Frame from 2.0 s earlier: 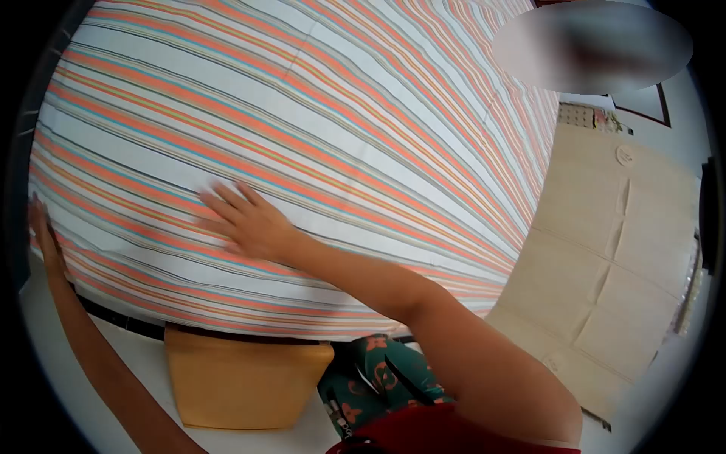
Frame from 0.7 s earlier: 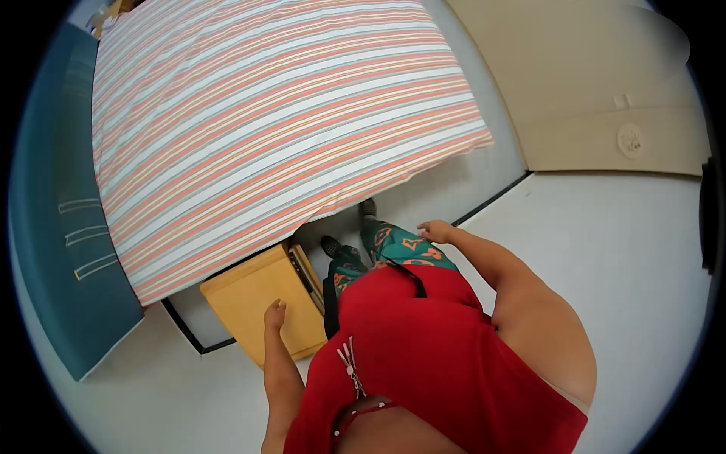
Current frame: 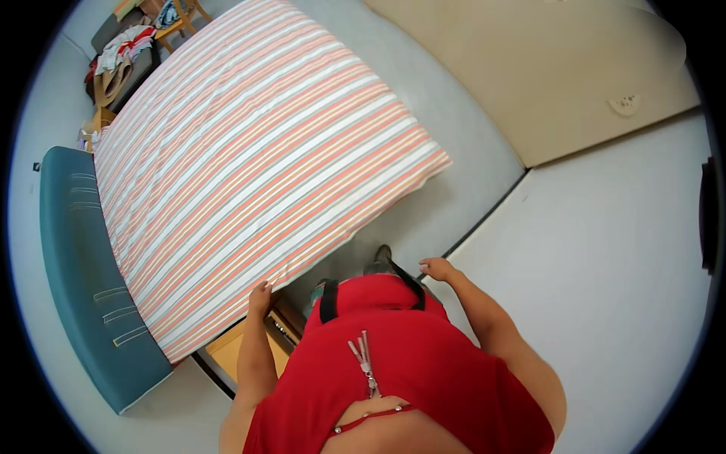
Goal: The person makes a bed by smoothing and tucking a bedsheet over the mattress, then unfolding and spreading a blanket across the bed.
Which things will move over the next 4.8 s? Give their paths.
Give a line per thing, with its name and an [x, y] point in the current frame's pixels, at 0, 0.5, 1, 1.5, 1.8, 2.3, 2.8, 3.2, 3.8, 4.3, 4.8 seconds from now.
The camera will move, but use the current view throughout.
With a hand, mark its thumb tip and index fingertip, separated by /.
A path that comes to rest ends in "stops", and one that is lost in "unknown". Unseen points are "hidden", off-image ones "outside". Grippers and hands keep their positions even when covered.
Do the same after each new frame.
left hand: [272, 284]/[267, 280] [330, 216]/[325, 211] [384, 153]/[375, 151] [450, 134]/[441, 136] [429, 132]/[420, 135] [408, 29]/[400, 31] [395, 32]/[391, 39] outside outside outside outside
right hand: [421, 270]/[421, 263] [609, 133]/[590, 133] [648, 86]/[642, 77] [581, 22]/[579, 30] [499, 48]/[503, 52] [479, 33]/[482, 35] outside outside outside outside outside

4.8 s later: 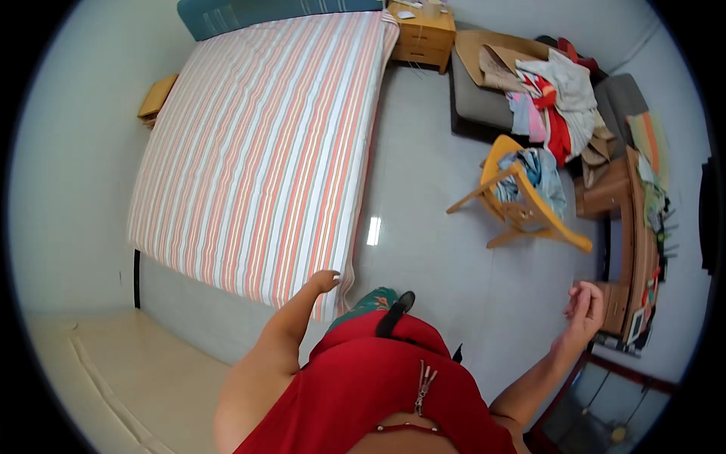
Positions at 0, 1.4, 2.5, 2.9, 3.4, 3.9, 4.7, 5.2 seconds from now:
orange and white striped bedsheet: [261, 136] [284, 42] [272, 42] [274, 50] [279, 48] [279, 59] [269, 63] [271, 63]
left hand: [340, 282]/[338, 274] [350, 109]/[345, 115] [351, 43]/[345, 44] [349, 39]/[348, 41] [346, 37]/[345, 38] [287, 60]/[280, 64] stops
right hand: [587, 291]/[581, 284] [374, 5]/[373, 6] [333, 16]/[328, 14] [338, 20]/[338, 17] [304, 38]/[296, 37] [313, 21]/[311, 17] [273, 28]/[271, 25] [275, 43]/[270, 42]

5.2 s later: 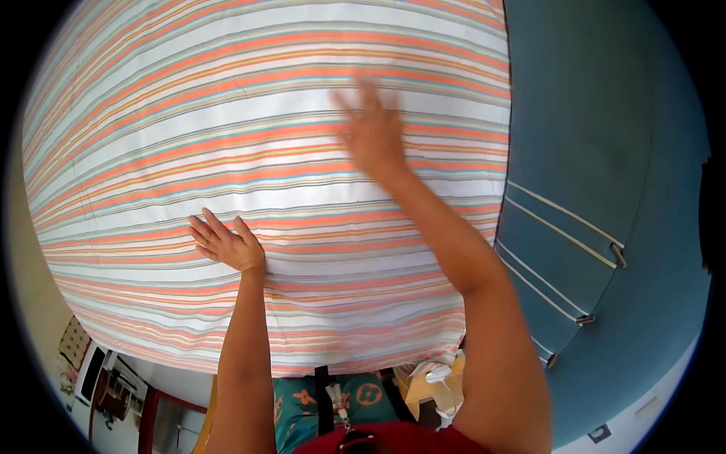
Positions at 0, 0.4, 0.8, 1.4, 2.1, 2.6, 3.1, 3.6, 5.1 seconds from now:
orange and white striped bedsheet: [267, 119] [259, 144] [258, 163] [234, 237] [253, 249] [288, 233] [334, 324] [322, 300] [322, 300]
left hand: [236, 216]/[206, 209] [238, 218]/[205, 212] [243, 224]/[208, 218] [309, 326]/[302, 312] [259, 390]/[260, 380] [259, 384]/[254, 367] [310, 377]/[298, 359] [330, 381]/[311, 358] [323, 438]/[325, 428]
right hand: [364, 103]/[377, 71] [488, 150]/[498, 128] [336, 260]/[337, 238] [357, 327]/[361, 317] [370, 367]/[386, 362] [412, 362]/[427, 353] [426, 367]/[437, 367] [370, 372]/[376, 365] [330, 439]/[329, 435]

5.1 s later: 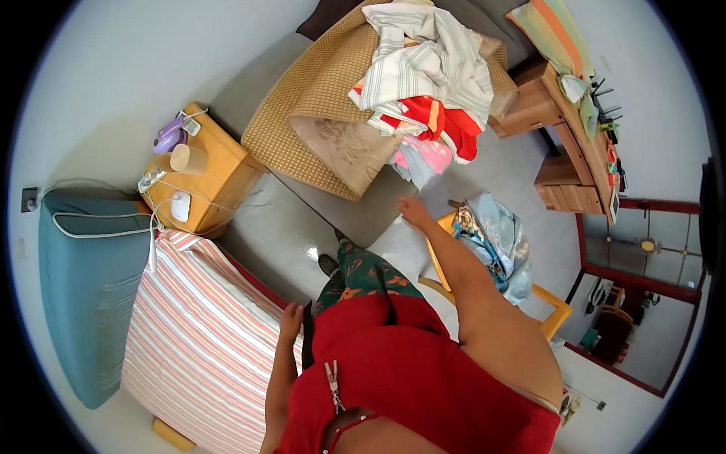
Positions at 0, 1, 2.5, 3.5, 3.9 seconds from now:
green-striped white blanket with red floral underside: [429, 77] [429, 77] [397, 121] [388, 153] [397, 170]
left hand: [300, 306]/[295, 300] [331, 282]/[321, 278] [380, 174]/[369, 178] [437, 220]/[410, 203] [420, 214]/[404, 208]
right hand: [397, 206]/[399, 200] [431, 133]/[437, 109] [417, 187]/[410, 172] [422, 100]/[414, 101] [469, 162]/[455, 156]

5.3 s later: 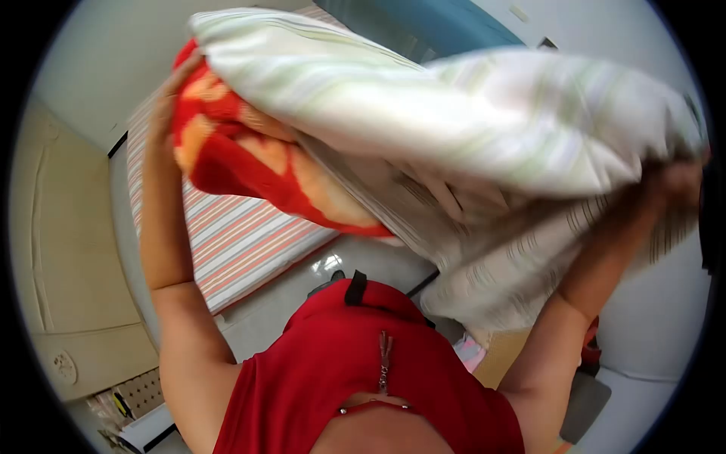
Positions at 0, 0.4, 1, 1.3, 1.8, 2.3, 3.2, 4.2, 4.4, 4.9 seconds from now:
green-striped white blanket with red floral underside: [437, 148] [243, 93] [257, 110] [261, 114] [260, 132] [228, 112] [232, 151] [236, 142] [238, 145] [207, 75]
left hand: [209, 55]/[230, 50] [152, 157]/[153, 156] [194, 174]/[188, 172] [209, 184]/[205, 181] [198, 212]/[194, 205] [125, 186]/[124, 179] [180, 265]/[186, 264] [163, 268]/[172, 261] [160, 264]/[174, 263] [125, 79]/[129, 78]

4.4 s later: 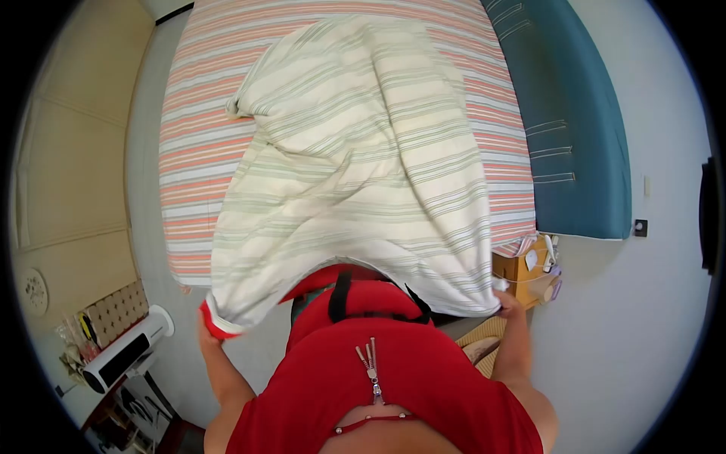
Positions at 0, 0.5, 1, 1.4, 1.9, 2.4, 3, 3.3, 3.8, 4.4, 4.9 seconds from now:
green-striped white blanket with red floral underside: [357, 170] [407, 82] hidden [529, 102] [405, 117] [398, 111] [389, 105] [416, 118] [385, 109] [309, 132] [274, 143]
left hand: [198, 309]/[215, 301] outside unknown
right hand: [489, 289]/[483, 290] [601, 42]/[591, 33] unknown

